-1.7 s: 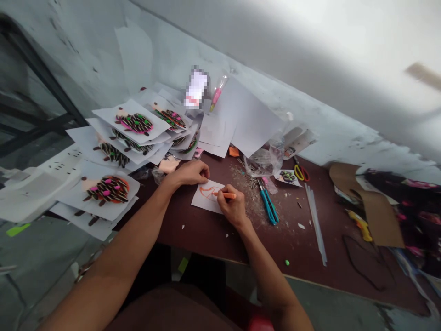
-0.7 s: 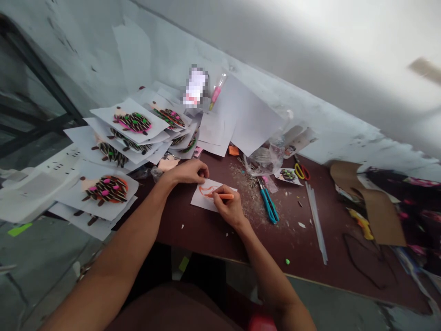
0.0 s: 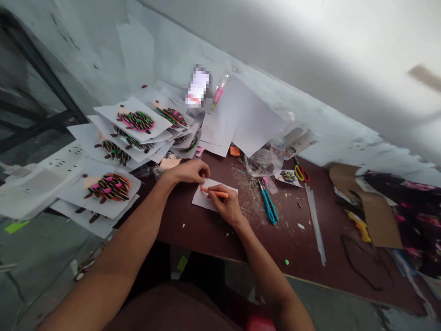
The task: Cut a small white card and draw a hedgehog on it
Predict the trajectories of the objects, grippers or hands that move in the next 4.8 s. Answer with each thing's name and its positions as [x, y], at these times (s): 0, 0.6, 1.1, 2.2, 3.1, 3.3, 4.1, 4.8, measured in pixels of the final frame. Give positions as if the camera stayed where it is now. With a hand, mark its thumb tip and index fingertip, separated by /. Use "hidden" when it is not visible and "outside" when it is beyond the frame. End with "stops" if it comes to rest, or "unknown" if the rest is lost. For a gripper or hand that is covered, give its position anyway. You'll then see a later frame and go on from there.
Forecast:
orange marker: [218, 193] [217, 194] [218, 193] [228, 196] [239, 188] [240, 190] [242, 186] [235, 191]
small white card with orange drawing: [214, 196] [214, 196] [214, 196] [214, 196] [216, 197] [216, 198] [216, 198] [219, 187]
left hand: [201, 182]/[207, 179] [201, 182]/[207, 179] [201, 182]/[207, 180] [202, 182]/[207, 180] [203, 180]/[206, 180] [203, 180]/[205, 180] [204, 182]/[205, 182] [207, 173]/[212, 174]
right hand: [209, 191]/[206, 192] [208, 192]/[206, 193] [208, 192]/[205, 192] [218, 195]/[217, 201] [233, 185]/[228, 188] [230, 185]/[228, 192] [233, 183]/[233, 187] [226, 189]/[223, 193]

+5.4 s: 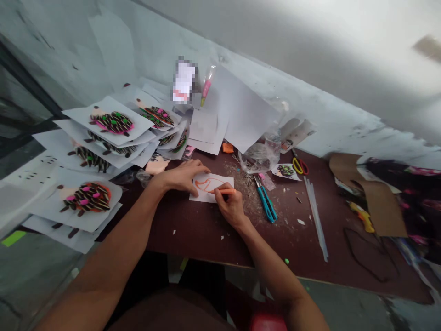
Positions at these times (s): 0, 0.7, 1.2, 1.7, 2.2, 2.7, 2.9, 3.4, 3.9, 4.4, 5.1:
orange marker: [223, 191] [222, 193] [223, 193] [223, 193] [225, 193] [223, 193] [223, 193] [223, 194] [234, 191] stops
right hand: [215, 189]/[210, 196] [213, 191]/[209, 198] [215, 191]/[211, 197] [215, 190]/[211, 197] [216, 191]/[210, 197] [215, 190]/[209, 197] [215, 190]/[210, 197] [214, 191]/[210, 199] [226, 187]/[221, 194] [225, 191]/[220, 198] [226, 190]/[221, 198]

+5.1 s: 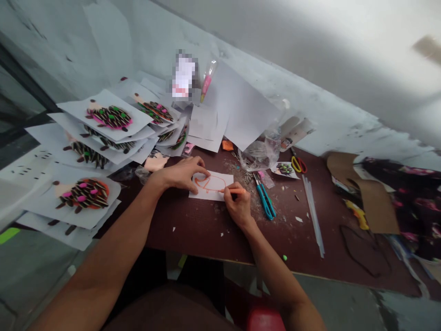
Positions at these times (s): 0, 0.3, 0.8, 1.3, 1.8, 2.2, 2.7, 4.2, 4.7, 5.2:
right hand: [225, 188]/[221, 196] [225, 189]/[221, 197] [224, 189]/[218, 197] [226, 188]/[222, 196] [225, 189]/[221, 197] [226, 188]/[222, 197] [223, 188]/[218, 195] [234, 184]/[233, 192] stops

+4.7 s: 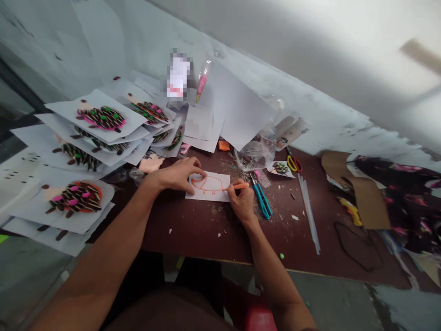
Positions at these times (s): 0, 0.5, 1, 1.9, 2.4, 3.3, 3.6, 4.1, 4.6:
orange marker: [236, 187] [237, 187] [239, 187] [242, 185] [230, 171] [217, 182] stops
left hand: [192, 191]/[206, 178] [192, 191]/[206, 178] [193, 191]/[206, 179] [193, 173]/[203, 173] [192, 170]/[203, 169] [194, 169]/[202, 169] [194, 171]/[202, 169] [194, 171]/[207, 169] [195, 171]/[208, 169]
right hand: [230, 185]/[230, 193] [231, 185]/[230, 193] [232, 184]/[231, 192] [236, 181]/[230, 185] [222, 165]/[219, 175] [209, 178]/[208, 184] stops

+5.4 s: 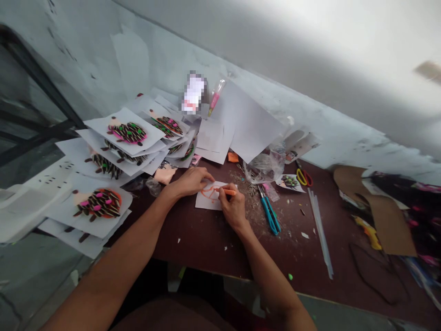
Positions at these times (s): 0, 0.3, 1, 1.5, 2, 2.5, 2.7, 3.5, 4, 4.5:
right hand: [220, 188]/[217, 193] [219, 189]/[216, 194] [215, 191]/[213, 195] [219, 189]/[216, 195] [218, 190]/[215, 195] [216, 191]/[215, 196] [217, 191]/[215, 197] [214, 192]/[213, 196] [211, 192]/[211, 196] [210, 192]/[210, 196]

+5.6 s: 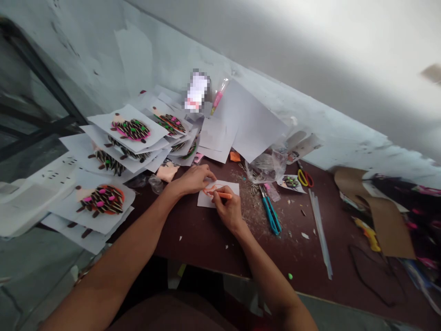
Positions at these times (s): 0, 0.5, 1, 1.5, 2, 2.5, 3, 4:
orange marker: [220, 194] [223, 194] [224, 194] [223, 195] [223, 195] [225, 194] [226, 194] [235, 191]
right hand: [214, 191]/[213, 197] [217, 191]/[215, 197] [217, 191]/[216, 197] [216, 192]/[214, 197] [216, 192]/[215, 198] [218, 191]/[216, 197] [219, 191]/[218, 197] [230, 188]/[227, 192]

